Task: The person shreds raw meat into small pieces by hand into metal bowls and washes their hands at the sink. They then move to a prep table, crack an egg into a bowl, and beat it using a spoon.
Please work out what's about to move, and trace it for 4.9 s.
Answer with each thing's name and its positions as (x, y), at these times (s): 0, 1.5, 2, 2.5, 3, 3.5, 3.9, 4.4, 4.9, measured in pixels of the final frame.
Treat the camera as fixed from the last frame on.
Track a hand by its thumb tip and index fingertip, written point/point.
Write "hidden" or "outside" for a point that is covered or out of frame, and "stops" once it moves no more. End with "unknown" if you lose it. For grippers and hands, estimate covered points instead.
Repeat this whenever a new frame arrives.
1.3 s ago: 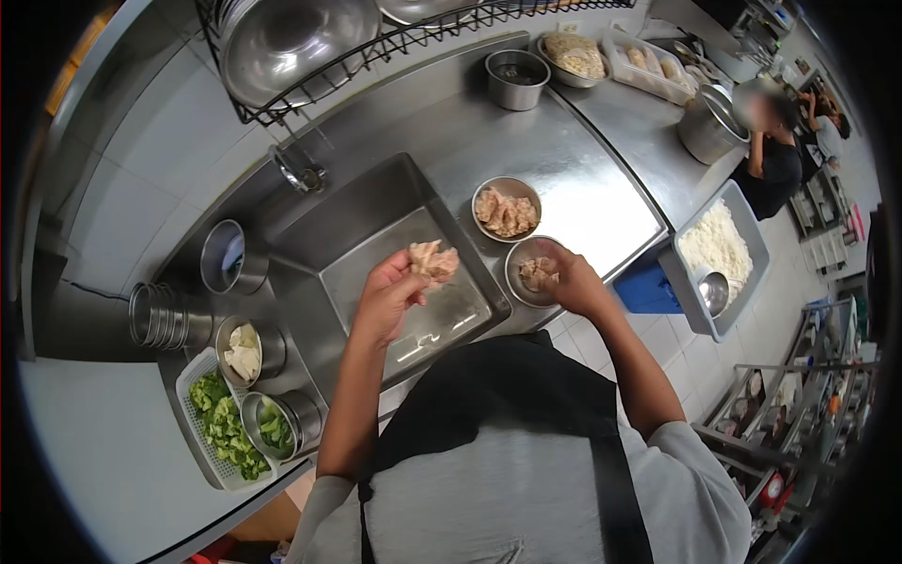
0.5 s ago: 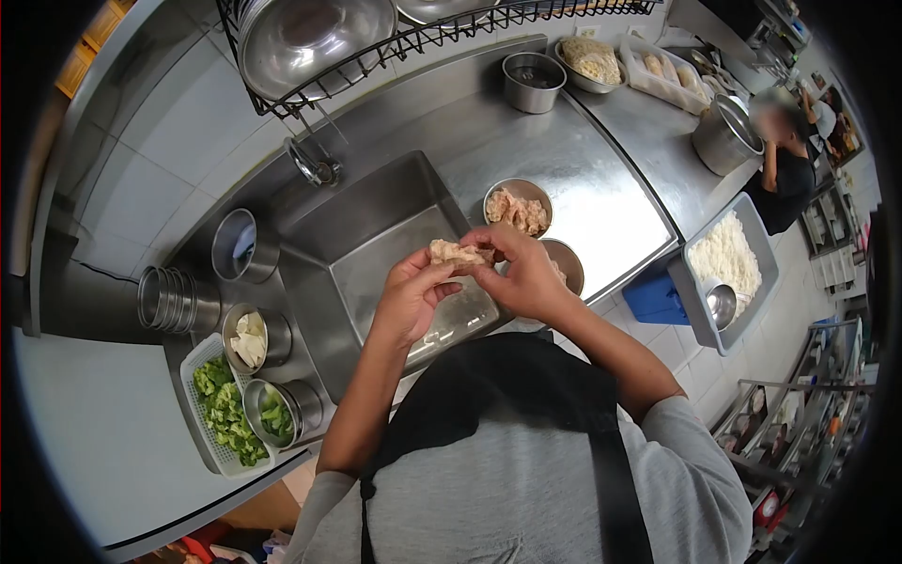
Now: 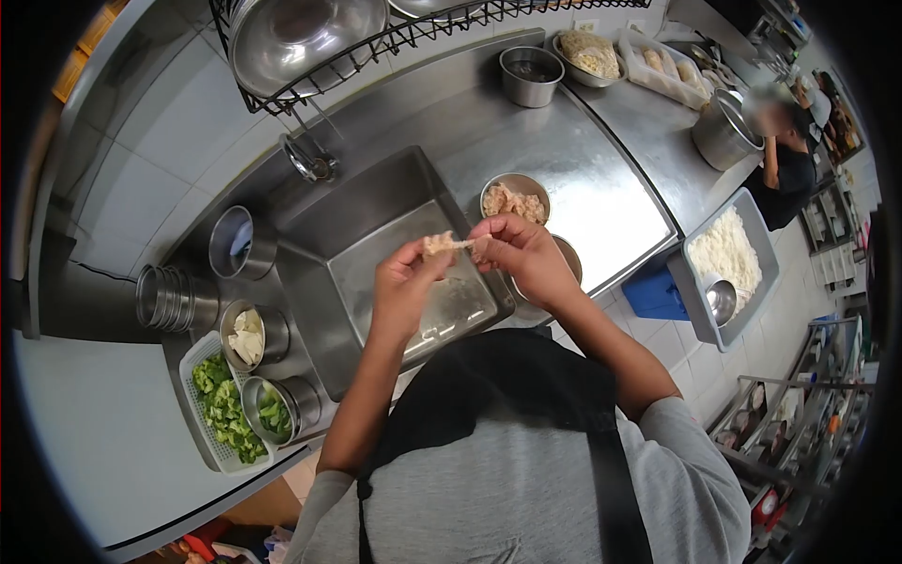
piece of raw meat: (445, 244) (401, 263) (405, 248) hidden hidden hidden hidden hidden hidden
piece of raw meat: hidden hidden hidden hidden hidden (515, 207) (518, 186) (433, 241) (414, 261)
left hand: (444, 255)/(445, 239) (381, 252)/(397, 249) (391, 247)/(401, 235) (391, 264)/(393, 262) (353, 297)/(356, 295) (378, 290)/(381, 288) (410, 271)/(418, 261) (436, 257)/(429, 241) (418, 257)/(413, 244)
right hand: (480, 246)/(472, 234) (563, 216)/(550, 219) (552, 243)/(546, 259) (529, 236)/(529, 218) (520, 210)/(519, 201) (528, 209)/(523, 199) (518, 196)/(513, 184) (445, 247)/(445, 232) (461, 251)/(456, 250)

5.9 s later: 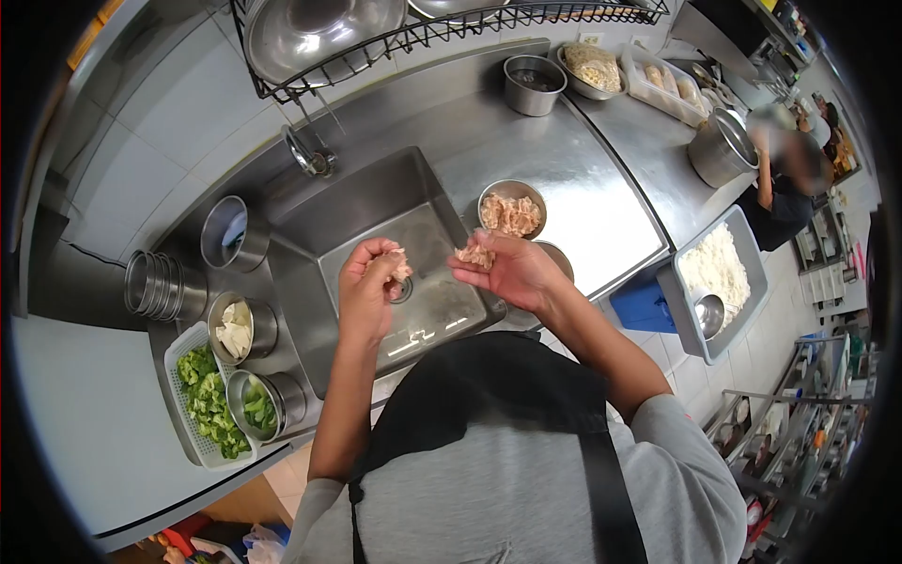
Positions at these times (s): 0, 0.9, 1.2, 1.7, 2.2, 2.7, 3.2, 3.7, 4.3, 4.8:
piece of raw meat: (400, 265) (399, 281) (420, 273) (435, 273) (435, 263) (411, 261) (448, 275) (377, 270) hidden hidden
left hand: (395, 254)/(393, 246) (396, 283)/(394, 267) (415, 289)/(417, 268) (433, 276)/(439, 272) (438, 269)/(433, 255) (406, 263)/(404, 251) (446, 285)/(443, 274) (385, 270)/(381, 260) (381, 283)/(379, 275) (368, 288)/(369, 285)
right hand: (481, 234)/(476, 238) (555, 264)/(554, 250) (546, 284)/(551, 267) (444, 285)/(435, 257) (454, 253)/(442, 253) (466, 258)/(449, 268) (455, 276)/(449, 273) (520, 261)/(510, 251) (563, 255)/(554, 263) (530, 252)/(527, 237)

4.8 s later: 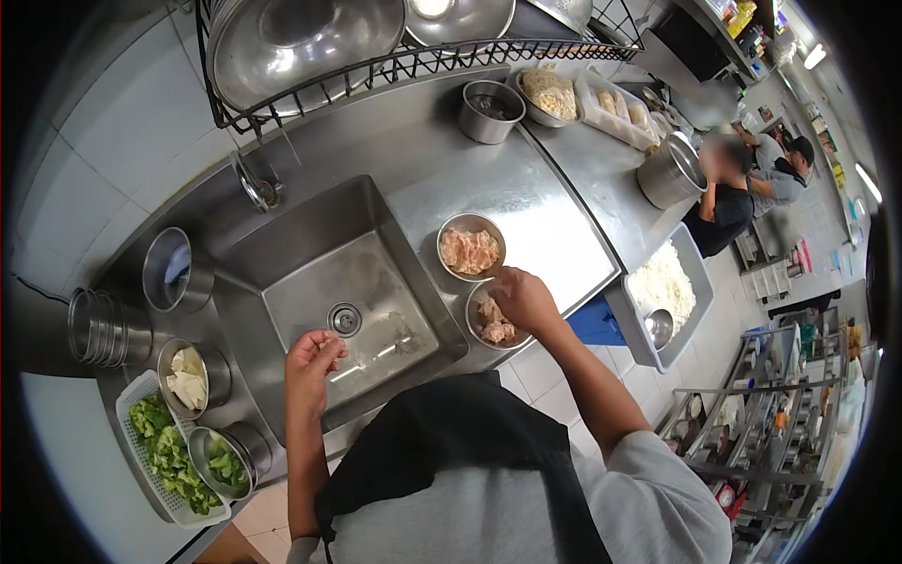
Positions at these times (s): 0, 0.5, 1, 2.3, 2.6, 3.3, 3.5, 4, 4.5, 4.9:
piece of raw meat: hidden hidden hidden (386, 320) (406, 328) (419, 338) (428, 339) (500, 328) hidden hidden
left hand: (334, 340)/(334, 336) (315, 358)/(318, 357) (322, 363)/(325, 360) (389, 336)/(384, 312) (394, 336)/(392, 324) (400, 340)/(399, 326) (416, 349)/(416, 338) (335, 347)/(339, 341) (438, 257)/(440, 243) (507, 251)/(509, 233)
right hand: (499, 293)/(494, 277) (464, 249)/(455, 226) (462, 236)/(458, 227) (407, 315)/(394, 290) (416, 338)/(400, 315) (438, 338)/(424, 335) (426, 353)/(415, 333) (496, 324)/(493, 321) (567, 304)/(558, 298) (532, 335)/(531, 316)

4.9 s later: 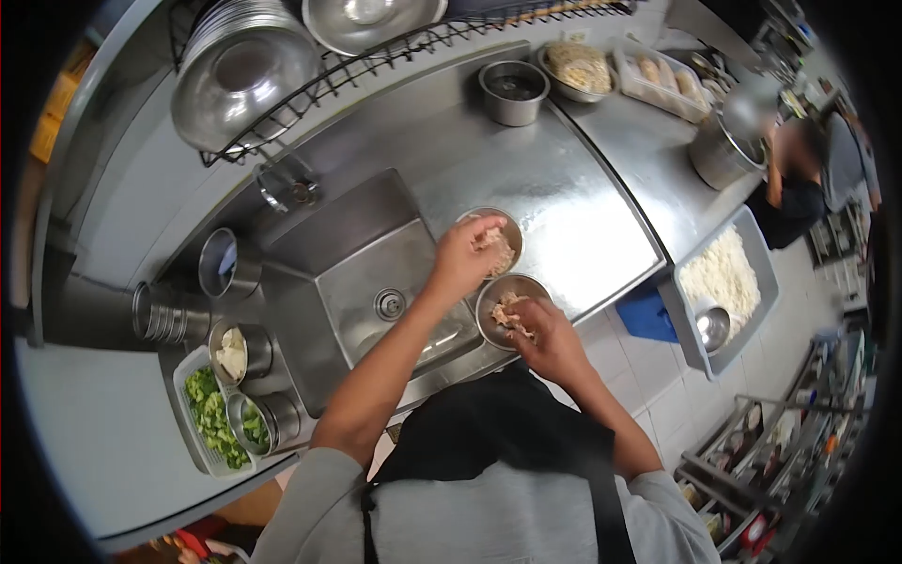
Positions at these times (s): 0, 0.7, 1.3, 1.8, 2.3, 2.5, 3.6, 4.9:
left hand: (498, 242)/(500, 222) (322, 189)/(307, 175) (313, 241)/(330, 236) (313, 243)/(328, 239) (313, 240)/(330, 236) (325, 234)/(336, 229) (309, 189)/(313, 183) (332, 181)/(330, 182)
right hand: (521, 333)/(517, 313) (372, 324)/(369, 310) (304, 239)/(311, 238) (323, 235)/(333, 238) (308, 259)/(311, 257) (311, 239)/(316, 245) (395, 319)/(389, 295) (602, 536)/(600, 542)

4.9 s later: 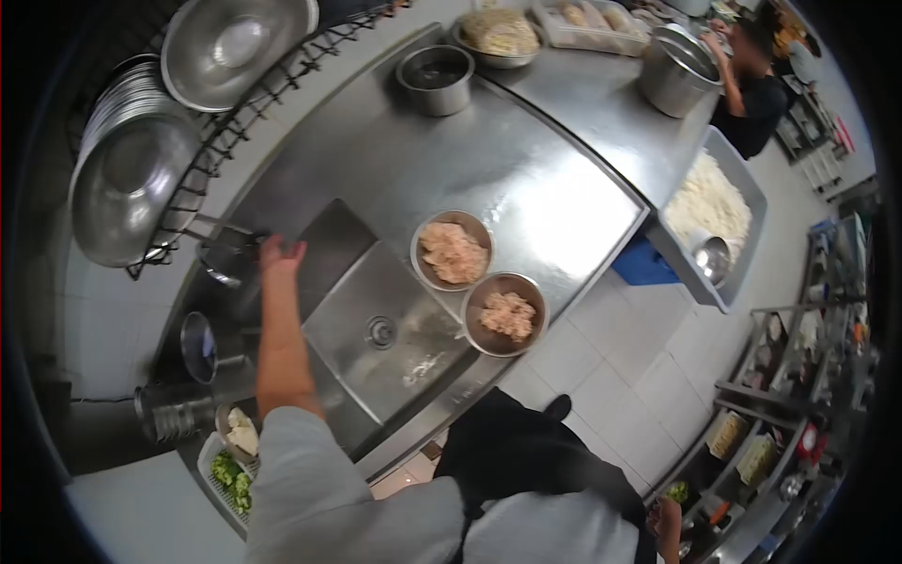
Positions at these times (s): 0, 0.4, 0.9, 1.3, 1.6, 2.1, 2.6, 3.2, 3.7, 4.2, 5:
metal bowl full of raw meat: (452, 251) (452, 251) (452, 251) (452, 249) (427, 249) (386, 562) outside outside outside outside outside
left hand: (279, 233)/(278, 233) (269, 227)/(266, 228) (267, 240)/(254, 233) (380, 431)/(368, 405) (416, 513)/(396, 492) outside outside outside outside outside outside
right hand: (660, 498)/(659, 504) (656, 466)/(655, 467) (578, 343)/(583, 324) (481, 239)/(486, 237) (450, 228)/(457, 221) (387, 555)/(387, 549) outside outside outside outside outside

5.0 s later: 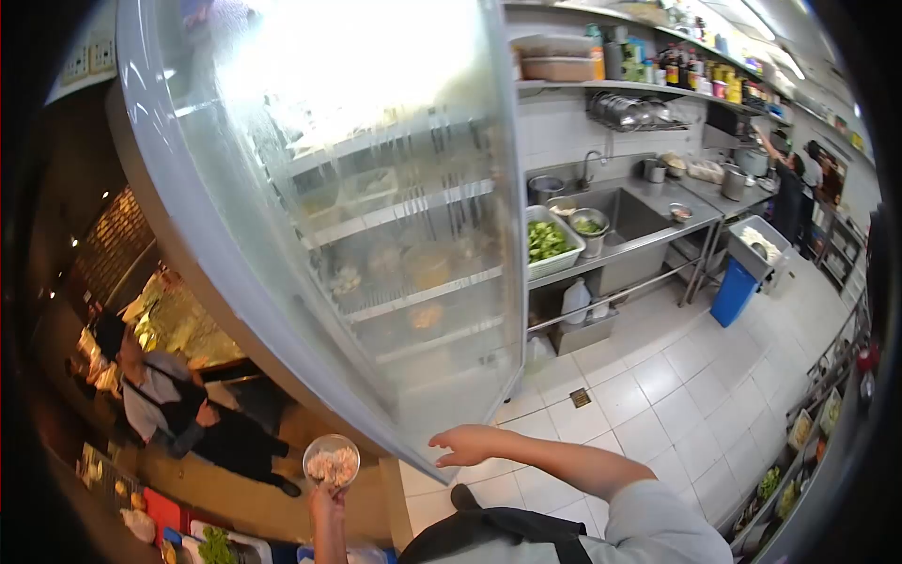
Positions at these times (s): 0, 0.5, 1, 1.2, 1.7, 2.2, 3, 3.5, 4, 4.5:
metal bowl full of raw meat: (331, 462) (415, 276) (435, 221) (447, 228) (441, 235) hidden hidden hidden hidden hidden
glass refrigerator door: (366, 226) (583, 226) (667, 219) (660, 229) (657, 229) (660, 233) (440, 228) (483, 222) (484, 170) hidden
left hand: (331, 484)/(328, 476) (406, 286)/(410, 282) (427, 220)/(427, 223) (438, 219)/(439, 220) (443, 213)/(442, 214) (461, 382)/(460, 382) (398, 425)/(412, 436) (500, 368)/(499, 372) (699, 324)/(696, 328) (680, 219)/(674, 225)
right hand: (440, 466)/(432, 444) (587, 498)/(579, 462) (679, 432)/(691, 421) (693, 403)/(700, 408) (697, 408)/(704, 412) (641, 458)/(652, 445) (673, 453)/(663, 446) (638, 540)/(633, 546) (701, 460)/(696, 467) (789, 359)/(787, 366)

